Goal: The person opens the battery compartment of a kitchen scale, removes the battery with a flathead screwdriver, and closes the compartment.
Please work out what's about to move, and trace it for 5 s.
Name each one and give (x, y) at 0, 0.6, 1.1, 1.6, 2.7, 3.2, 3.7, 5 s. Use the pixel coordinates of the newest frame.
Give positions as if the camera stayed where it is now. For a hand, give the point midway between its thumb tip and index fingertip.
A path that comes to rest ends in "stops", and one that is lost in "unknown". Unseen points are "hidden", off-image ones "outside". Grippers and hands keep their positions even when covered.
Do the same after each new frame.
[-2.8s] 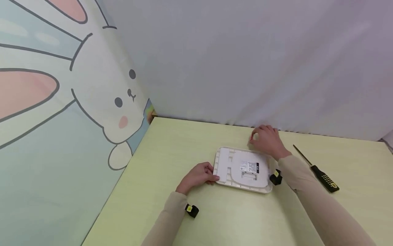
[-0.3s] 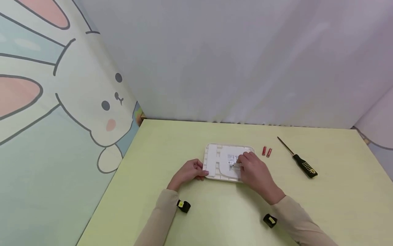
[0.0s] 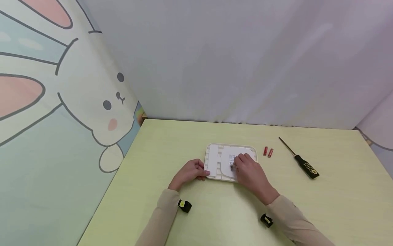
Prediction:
right hand: (238, 167) (237, 168) (240, 174) (239, 173) (238, 173) (239, 173) (254, 149) (257, 147)

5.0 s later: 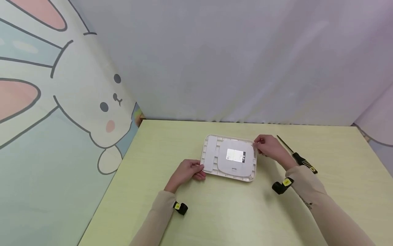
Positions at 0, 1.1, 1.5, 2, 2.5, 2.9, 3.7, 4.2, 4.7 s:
white and yellow kitchen scale: (228, 158) (227, 147) (228, 154) (229, 158) (229, 161) stops
left hand: (205, 169) (203, 159) (207, 167) (211, 173) (210, 176) stops
right hand: (256, 146) (257, 139) (250, 142) (247, 143) (246, 143) (246, 145) stops

